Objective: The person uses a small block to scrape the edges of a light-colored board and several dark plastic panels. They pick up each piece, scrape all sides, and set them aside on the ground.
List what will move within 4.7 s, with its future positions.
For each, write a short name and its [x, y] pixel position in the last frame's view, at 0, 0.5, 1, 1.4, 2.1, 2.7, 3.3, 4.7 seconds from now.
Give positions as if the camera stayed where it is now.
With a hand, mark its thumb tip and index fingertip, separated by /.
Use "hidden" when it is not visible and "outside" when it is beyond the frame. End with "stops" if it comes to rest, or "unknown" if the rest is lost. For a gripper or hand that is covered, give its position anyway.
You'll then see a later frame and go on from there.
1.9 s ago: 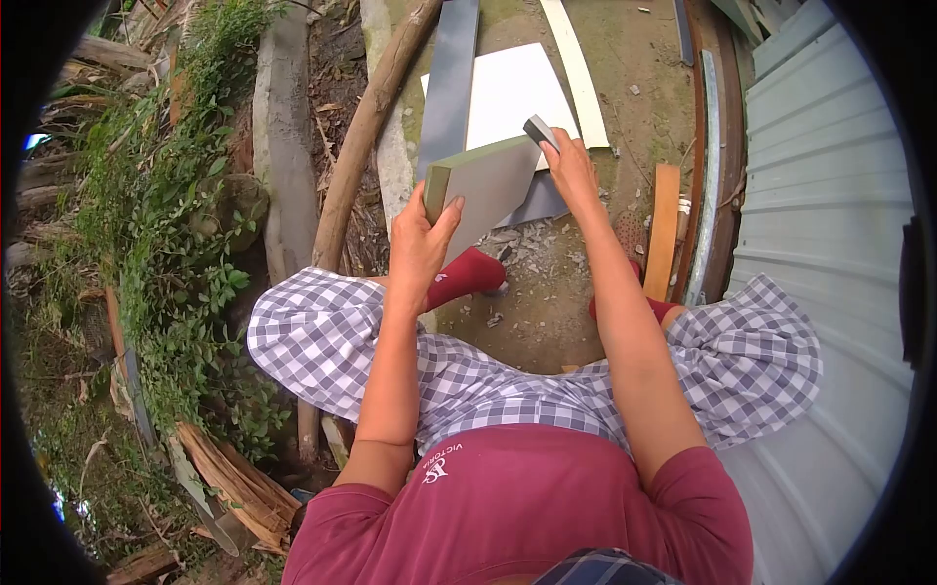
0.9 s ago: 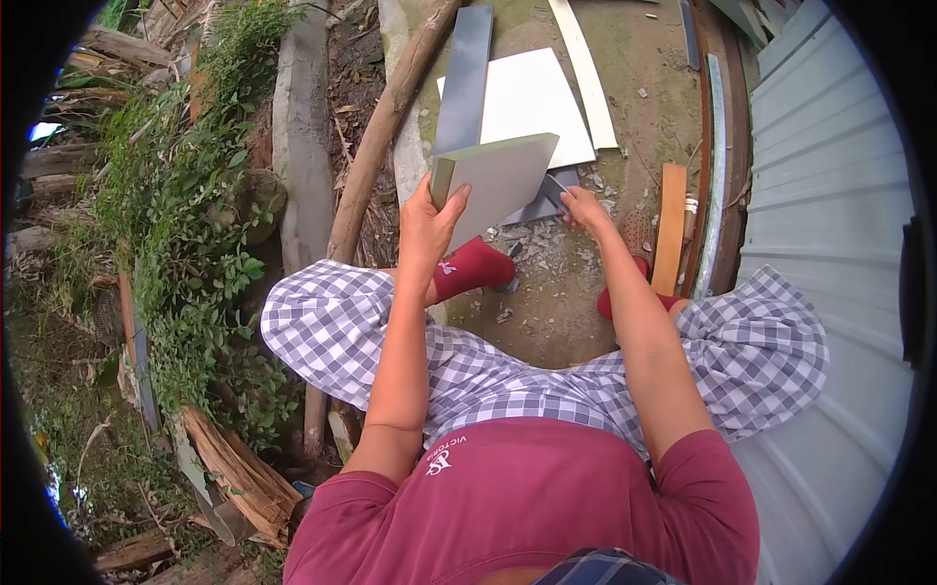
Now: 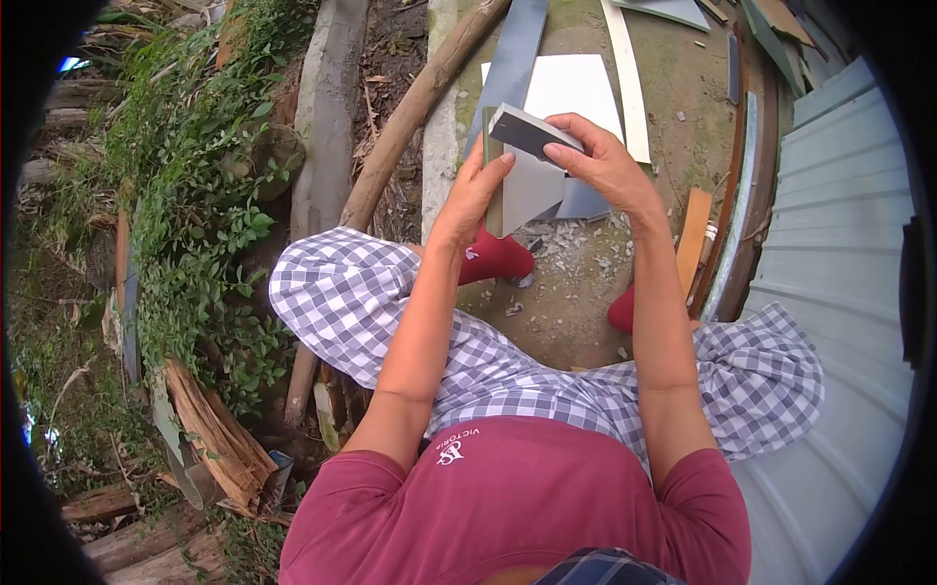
thick white board with green edges: [521, 184] [544, 152] [544, 147] [559, 140] [552, 124] [539, 150] [511, 147] [518, 163]
small dark gray sanding block: [531, 135] [568, 100] [564, 104] [577, 107] [611, 75] [595, 139] [582, 209] [620, 198]
left hand: [515, 159]/[508, 128] [551, 137]/[549, 105] [551, 178]/[532, 118] [611, 209]/[550, 117] [547, 155]/[537, 139] [526, 182]/[524, 187] [498, 173]/[483, 159] [507, 198]/[495, 184]
right hand: [547, 149]/[542, 134] [575, 118]/[585, 97] [572, 122]/[582, 101] [577, 125]/[586, 114] [609, 92]/[616, 70] [590, 147]/[599, 142] [584, 217]/[589, 214] [615, 203]/[612, 212]

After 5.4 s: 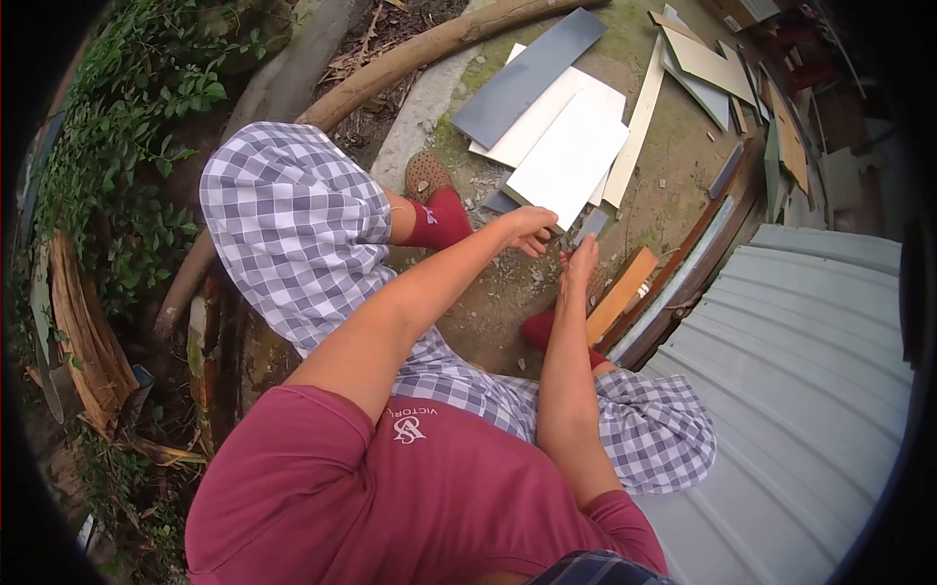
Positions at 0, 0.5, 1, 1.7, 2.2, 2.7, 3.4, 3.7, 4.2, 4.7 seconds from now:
thick white board with green edges: [567, 161] [573, 154] [559, 142] stops
small dark gray sanding block: [591, 227] [565, 206] [564, 186] [542, 173] [559, 173] [554, 128] [537, 141] [564, 92] [538, 184] [552, 89]
left hand: [555, 215]/[552, 217] [520, 173]/[506, 171] [509, 181]/[498, 183] [542, 182]/[532, 166] [552, 185]/[549, 163] [550, 141]/[548, 127] [523, 146]/[529, 150] [577, 102]/[565, 88] [539, 169]/[527, 174] [558, 103]/[548, 95]
right hand: [592, 233]/[581, 235] [570, 212]/[562, 217] [567, 193]/[559, 199] [548, 183]/[550, 173] [560, 186]/[575, 177] [545, 144]/[560, 127] [519, 154]/[547, 134] [551, 107]/[577, 95] [520, 185]/[551, 166] [540, 106]/[563, 88]

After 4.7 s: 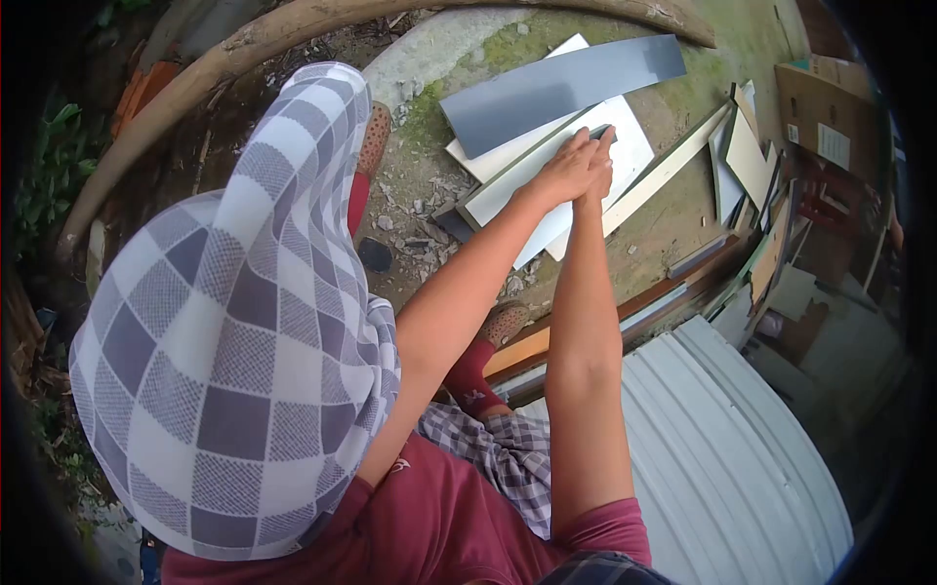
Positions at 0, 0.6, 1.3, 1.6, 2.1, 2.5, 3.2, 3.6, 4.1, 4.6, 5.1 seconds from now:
small dark gray sanding block: [599, 135] [528, 207] [589, 173] [534, 228] [608, 131] [544, 201] [598, 124] [555, 183] [527, 243] [553, 224] [606, 170]
left hand: [598, 165]/[591, 140] [520, 216]/[499, 216] [589, 212]/[565, 187] [527, 228]/[507, 243] [529, 206]/[508, 215] [513, 232]/[501, 235] [549, 195]/[535, 168] [532, 199]/[525, 168] [508, 252]/[507, 244] [533, 232]/[524, 218] [589, 171]/[579, 162]
right hand: [572, 141]/[609, 131] [498, 208]/[541, 198] [573, 171]/[605, 164] [514, 225]/[554, 215] [597, 129]/[624, 123] [525, 203]/[563, 187] [585, 121]/[615, 114] [538, 184]/[576, 170] [504, 245]/[544, 229] [527, 233]/[561, 212] [583, 175]/[610, 156]

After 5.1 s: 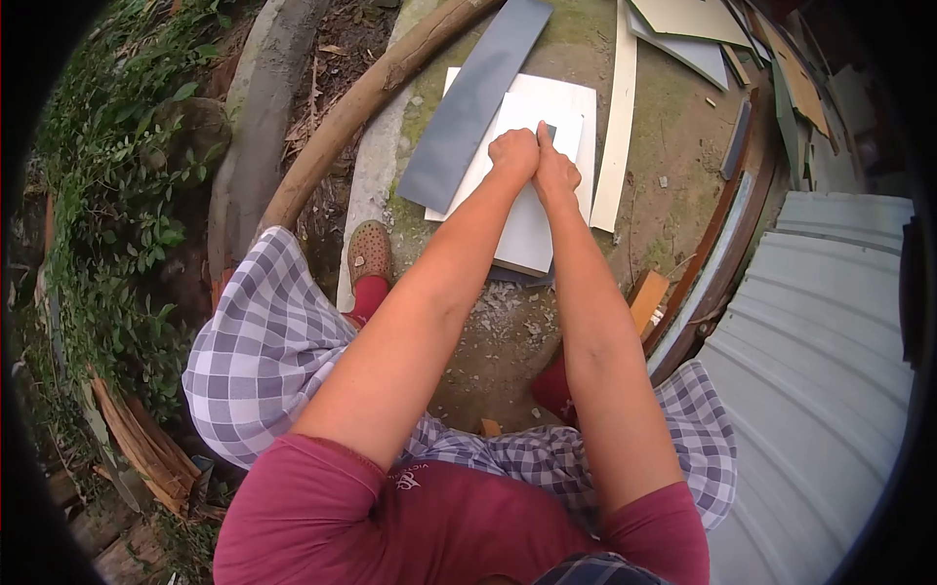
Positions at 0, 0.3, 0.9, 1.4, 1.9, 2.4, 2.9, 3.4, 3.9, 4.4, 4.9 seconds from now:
small dark gray sanding block: [549, 136] [554, 120] [538, 222] [509, 230] [505, 217] [503, 283] [515, 348] [529, 337] [520, 299] [511, 299] [508, 301]
left hand: [533, 149]/[525, 149] [537, 134]/[531, 135] [520, 236]/[513, 233] [490, 240]/[482, 239] [484, 228]/[478, 224] [471, 249]/[442, 238] [476, 234]/[466, 236] [458, 234]/[453, 240] [432, 227]/[444, 229] [434, 240]/[440, 238] [436, 238]/[441, 233]
right hand: [535, 155]/[544, 123] [540, 141]/[551, 110] [522, 242]/[537, 203] [499, 254]/[508, 214] [492, 238]/[505, 198] [487, 295]/[513, 258] [498, 361]/[534, 325] [512, 341]/[554, 314] [505, 303]/[542, 288] [499, 302]/[533, 287] [496, 303]/[532, 288]

